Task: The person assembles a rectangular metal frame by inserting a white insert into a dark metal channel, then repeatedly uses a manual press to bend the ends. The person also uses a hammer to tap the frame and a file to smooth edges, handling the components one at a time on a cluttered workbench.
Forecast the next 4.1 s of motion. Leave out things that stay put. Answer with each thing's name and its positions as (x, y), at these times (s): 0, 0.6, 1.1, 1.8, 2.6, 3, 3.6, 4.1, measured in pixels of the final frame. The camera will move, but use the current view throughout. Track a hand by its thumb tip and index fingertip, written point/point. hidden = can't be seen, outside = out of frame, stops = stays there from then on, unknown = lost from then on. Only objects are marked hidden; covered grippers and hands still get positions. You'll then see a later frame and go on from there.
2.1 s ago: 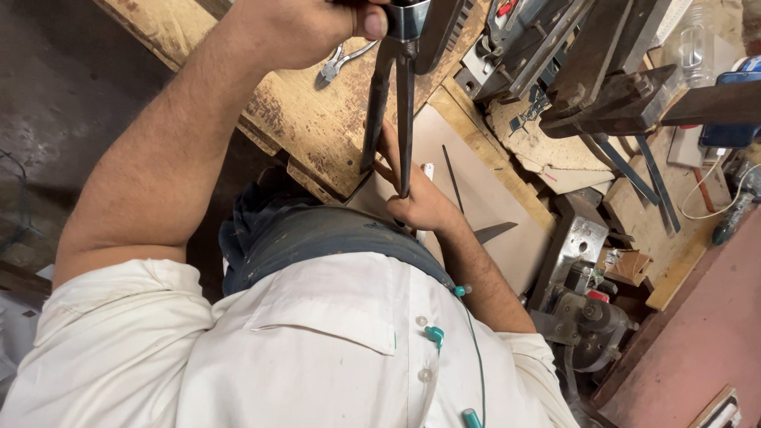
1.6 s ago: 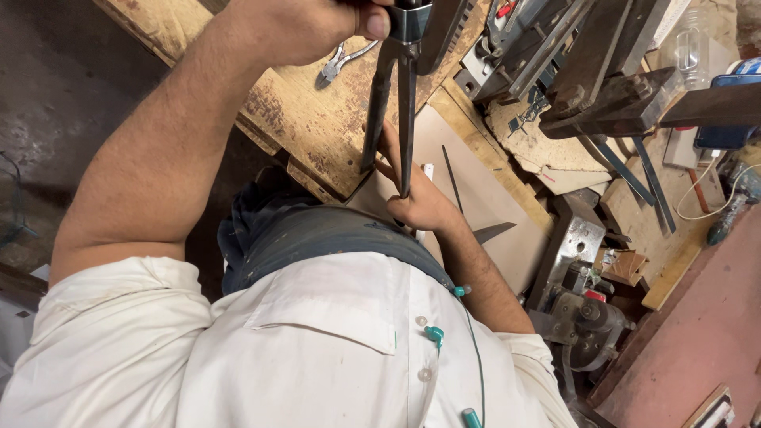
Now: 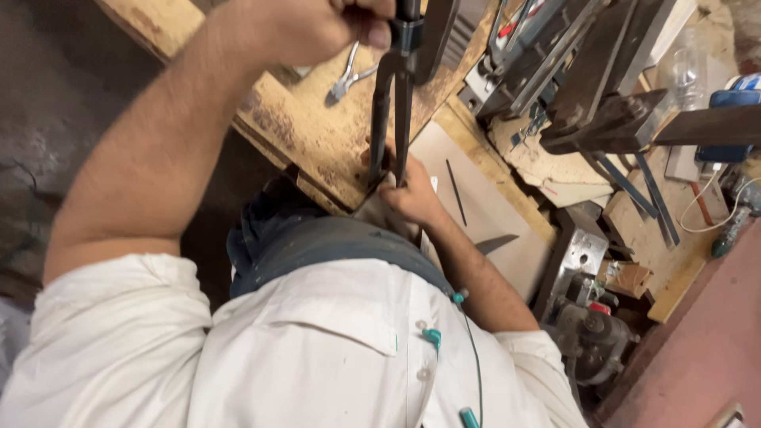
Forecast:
large metal shears: (401, 62) (399, 76) (393, 68) (394, 93) (390, 90) (390, 88) (389, 56) (395, 57)
dark bent metal strip frame: hidden (404, 48) (395, 45) (401, 87) (394, 81) (396, 75) (400, 27) (409, 20)
right hand: (387, 191)/(371, 141) (354, 182)/(365, 147) (364, 170)/(371, 157) (399, 200)/(372, 180) (377, 192)/(362, 148) (354, 200)/(364, 149) (352, 173)/(365, 152) (349, 181)/(356, 172)

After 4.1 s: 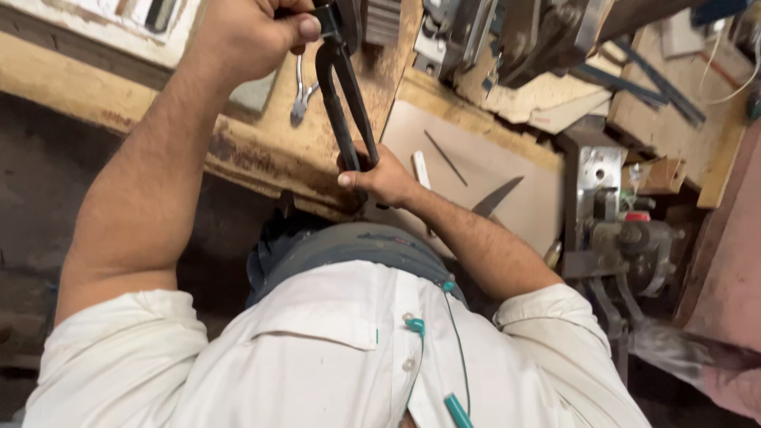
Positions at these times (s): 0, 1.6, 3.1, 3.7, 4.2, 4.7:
large metal shears: (335, 57) (425, 181) hidden hidden hidden hidden
dark bent metal strip frame: (326, 21) hidden (559, 193) (404, 179) (396, 183) (388, 188)
white wooden insert: (422, 175) (422, 175) (422, 175) (441, 185) (390, 197) (400, 190)
right hand: (338, 186)/(343, 174) (440, 286)/(448, 277) (714, 261)/(739, 268) (432, 217)/(448, 195) (388, 198)/(401, 179) (382, 210)/(403, 186)

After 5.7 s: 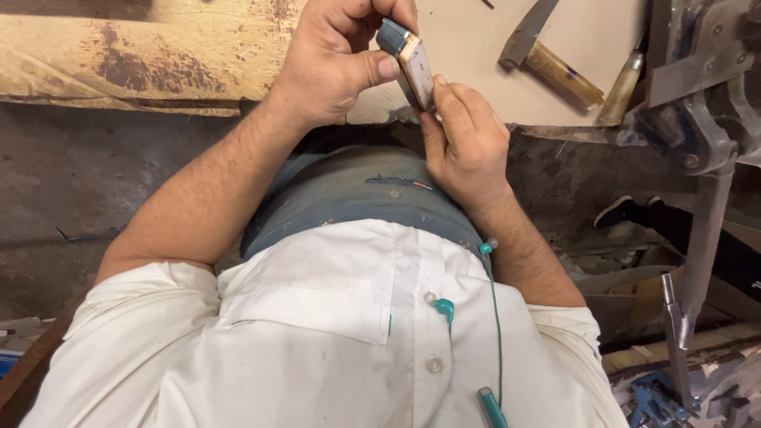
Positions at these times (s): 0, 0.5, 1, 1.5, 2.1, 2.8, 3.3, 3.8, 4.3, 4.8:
dark bent metal strip frame: (401, 62) (397, 68) (418, 84) (415, 80) (454, 85) (456, 111) (446, 120) (443, 115) (433, 98) (432, 85)
white wooden insert: (416, 74) (416, 80) (422, 73) (419, 72) (453, 93) (457, 116) (447, 125) (444, 122) (433, 103) (435, 76)
left hand: (405, 72)/(405, 38) (401, 79)/(402, 42) (367, 80)/(370, 58) (369, 78)/(363, 68) (396, 89)/(388, 57) (397, 107)/(403, 74) (388, 126)/(388, 94) (386, 124)/(382, 98) (372, 100)/(375, 80) (407, 80)/(400, 67)
right hand: (425, 112)/(435, 78) (440, 115)/(445, 86) (454, 103)/(463, 89) (456, 98)/(461, 86) (490, 103)/(511, 79) (505, 130)/(520, 119) (496, 133)/(511, 128) (500, 135)/(505, 119) (487, 115)/(488, 95) (455, 91)/(451, 78)

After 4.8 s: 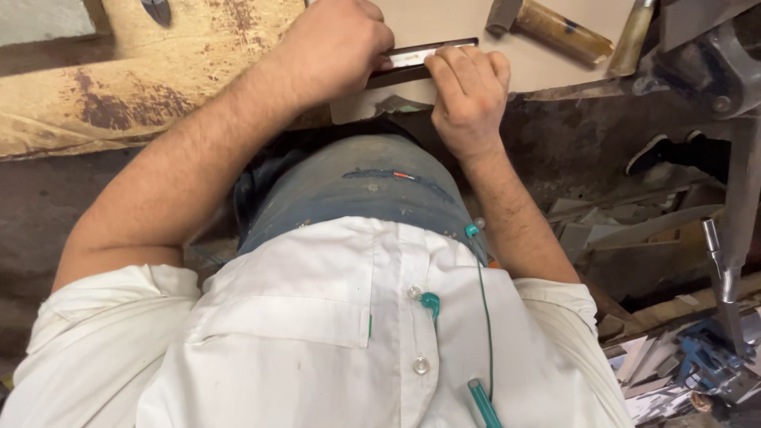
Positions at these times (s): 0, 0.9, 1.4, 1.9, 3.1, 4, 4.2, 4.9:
dark bent metal strip frame: (414, 67) (494, 40) outside outside hidden outside outside outside
white wooden insert: (414, 57) (497, 36) stops
manual press lever: (738, 202) (738, 202) (738, 202) (751, 201) (730, 234) outside stops
left hand: (387, 66)/(378, 53) (480, 32)/outside outside outside outside outside outside outside
right hand: (439, 69)/(431, 57) (538, 45)/(534, 39) (600, 42)/(612, 26) (716, 183)/outside (704, 216)/(718, 217) outside outside outside

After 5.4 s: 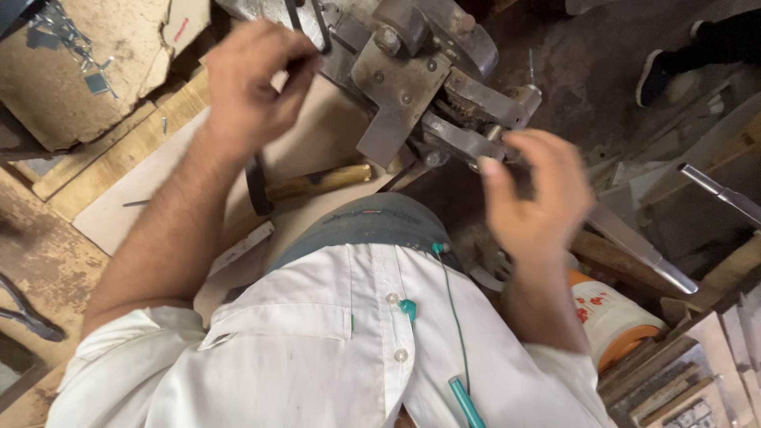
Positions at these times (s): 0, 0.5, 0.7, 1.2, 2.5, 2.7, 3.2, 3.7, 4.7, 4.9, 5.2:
dark bent metal strip frame: (308, 18) (318, 7) outside outside (344, 232) (291, 312) (232, 258) (215, 266) (217, 272) stops
white wooden insert: (238, 250) (238, 250) (238, 250) (238, 250) (238, 250) (238, 250) (238, 250) (238, 250) (243, 235) stops
manual press lever: (606, 224) (629, 231) (644, 221) (627, 231) (594, 216) stops
left hand: (312, 58)/(309, 56) (304, 27)/(305, 17) (303, 26)/(302, 16) (303, 28)/(304, 17) (294, 295)/(289, 297) (249, 368)/(247, 365) (177, 313)/(153, 294) (189, 296)/(167, 275) (176, 286)/(167, 278) (183, 292)/(163, 279) (194, 302)/(164, 292)
right hand: (486, 164)/(512, 144) (587, 217)/(619, 224) (622, 225)/(650, 220) (570, 215)/(603, 218) (396, 231)/(414, 153) (339, 270)/(312, 239) (274, 242)/(247, 234) (252, 255)/(236, 241) (256, 261)/(225, 245) (261, 266)/(223, 249) (265, 261)/(243, 247)

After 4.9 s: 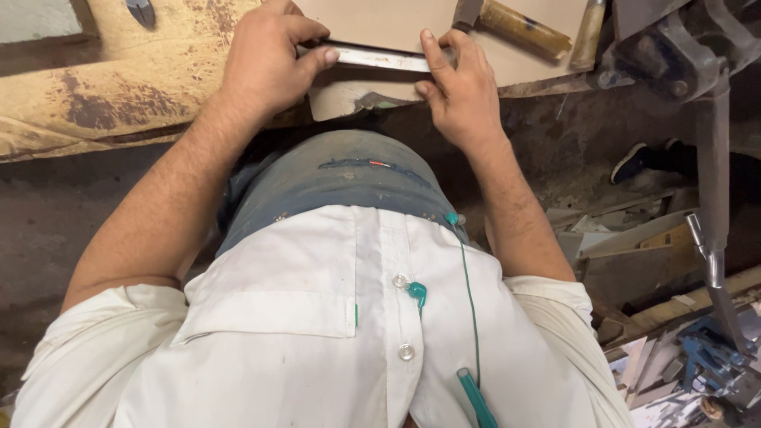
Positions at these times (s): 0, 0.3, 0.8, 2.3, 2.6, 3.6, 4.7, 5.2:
dark bent metal strip frame: (383, 63) (384, 68) (385, 64) (388, 59) (412, 71) outside outside outside
white wooden insert: (380, 57) (383, 62) (382, 62) (386, 61) (413, 75) outside outside outside
wooden-handled hammer: (511, 24) (511, 24) (511, 24) (511, 24) (511, 24) (500, 52) outside (541, 11)
left hand: (337, 61)/(324, 32) (335, 83)/(321, 46) (341, 56)/(327, 23) (340, 73)/(321, 44) (395, 89)/(381, 49) outside outside outside
right hand: (420, 86)/(429, 31) (424, 84)/(433, 48) (441, 58)/(441, 52) (423, 68)/(434, 50) (426, 83)/(438, 58) (504, 100)/(495, 66) outside (520, 61)/outside

